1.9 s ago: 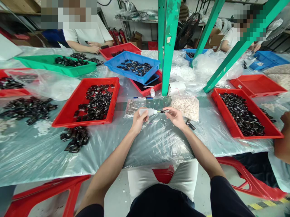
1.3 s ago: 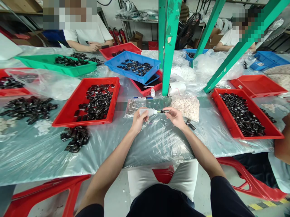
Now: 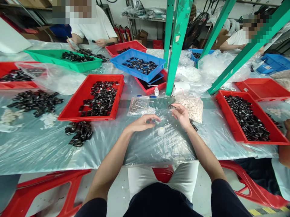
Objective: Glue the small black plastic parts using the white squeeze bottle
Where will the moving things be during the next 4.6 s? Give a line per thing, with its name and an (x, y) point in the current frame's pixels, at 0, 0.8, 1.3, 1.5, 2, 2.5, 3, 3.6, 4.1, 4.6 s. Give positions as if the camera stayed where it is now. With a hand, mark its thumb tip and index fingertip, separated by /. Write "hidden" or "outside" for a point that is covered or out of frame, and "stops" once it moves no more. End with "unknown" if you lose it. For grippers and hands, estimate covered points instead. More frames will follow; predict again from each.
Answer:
small black plastic part: (172, 107) (171, 108) (169, 110) (169, 110) (167, 111) (164, 114) (164, 114) (164, 114) (150, 107) (69, 134)
left hand: (157, 125)/(162, 122) (160, 122)/(161, 123) (162, 122)/(166, 120) (163, 121)/(164, 121) (162, 116)/(161, 117) (162, 113)/(160, 115) (162, 114)/(160, 115) (162, 114)/(161, 115) (150, 109)/(149, 109) (70, 130)/(70, 131)
right hand: (172, 109)/(171, 105) (170, 110)/(170, 106) (169, 111)/(168, 108) (168, 112)/(167, 109) (167, 113)/(166, 110) (164, 115)/(164, 112) (164, 116)/(164, 113) (165, 116)/(163, 114) (168, 113)/(168, 112) (169, 113)/(168, 111)

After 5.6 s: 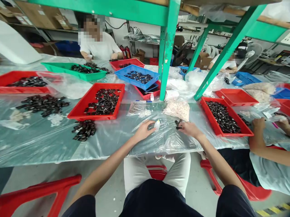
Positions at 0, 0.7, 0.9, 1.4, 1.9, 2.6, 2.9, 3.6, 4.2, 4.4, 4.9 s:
white squeeze bottle: (157, 125) (155, 111) (153, 109) (150, 110) (152, 111) (151, 111) (151, 114) (152, 109) (148, 109) stops
small black plastic part: (179, 127) (174, 122) (166, 118) (164, 116) (164, 117) (163, 110) stops
left hand: (156, 129)/(156, 123) (159, 114)/(157, 112) (157, 110)/(154, 108) (153, 112)/(151, 107) (156, 114)/(154, 106) (152, 107)/(154, 109) (152, 109)/(152, 111) (153, 109)/(153, 108) (151, 108)/(150, 108) stops
right hand: (179, 129)/(178, 128) (173, 124)/(172, 125) (166, 120)/(164, 120) (162, 116)/(162, 117) (160, 117)/(165, 119) (163, 110)/(163, 111) stops

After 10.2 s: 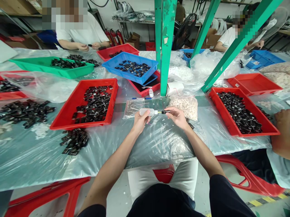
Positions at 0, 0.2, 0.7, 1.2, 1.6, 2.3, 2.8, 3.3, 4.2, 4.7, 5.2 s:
white squeeze bottle: (147, 112) (147, 112) (147, 112) (146, 112) (152, 110) (165, 132) stops
small black plastic part: (164, 112) (164, 112) (164, 112) (165, 111) (169, 107) (168, 108) (167, 108) (164, 111) (161, 116) stops
left hand: (150, 110)/(150, 112) (150, 110)/(150, 112) (150, 110)/(150, 112) (149, 110)/(150, 111) (155, 115)/(152, 110) (166, 138)/(168, 129) (162, 126)/(164, 127) (162, 123)/(163, 124) (160, 115)/(158, 117) stops
right hand: (166, 113)/(164, 110) (166, 113)/(164, 111) (166, 113)/(164, 111) (166, 113)/(165, 110) (169, 108)/(169, 106) (167, 109)/(168, 107) (167, 109)/(167, 107) (164, 112)/(165, 110) (162, 117)/(162, 114) stops

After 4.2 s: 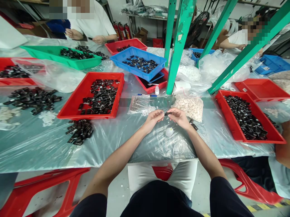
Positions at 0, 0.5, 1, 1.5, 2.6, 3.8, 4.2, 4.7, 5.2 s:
white squeeze bottle: (169, 132) (169, 132) (169, 132) (169, 132) (169, 132) (155, 108) (147, 105) (152, 107) (156, 109)
small black plastic part: hidden hidden hidden hidden hidden (184, 118) (167, 115) (172, 117) (171, 111)
left hand: (166, 114)/(164, 115) (166, 114)/(164, 114) (166, 113)/(165, 114) (162, 110)/(159, 111) (104, 131)/(104, 129) (158, 112)/(156, 106) (151, 108)/(147, 102) (155, 109)/(151, 106) (157, 109)/(157, 107)
right hand: (168, 115)/(167, 113) (168, 116)/(167, 113) (168, 116)/(167, 114) (169, 115)/(168, 111) (176, 108)/(176, 107) (183, 119)/(180, 118) (163, 114)/(164, 116) (168, 118)/(172, 122) (171, 111)/(171, 114)

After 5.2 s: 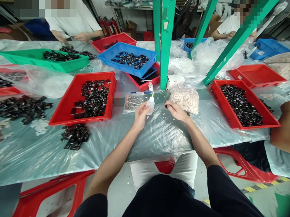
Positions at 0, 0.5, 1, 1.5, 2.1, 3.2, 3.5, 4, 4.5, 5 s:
white squeeze bottle: (150, 105) (147, 105) (148, 107) (147, 107) (146, 107) stops
left hand: (151, 105)/(151, 104) (145, 102)/(148, 104) (147, 104)/(146, 108) (148, 104)/(148, 106) stops
right hand: (166, 106)/(166, 109) (163, 105)/(162, 103) (165, 104)/(162, 103) (164, 105)/(162, 104) (165, 105)/(160, 108) (164, 106)/(160, 109) (165, 106)/(160, 108) (164, 106)/(160, 108) (164, 105)/(160, 108) (163, 106)/(160, 104)

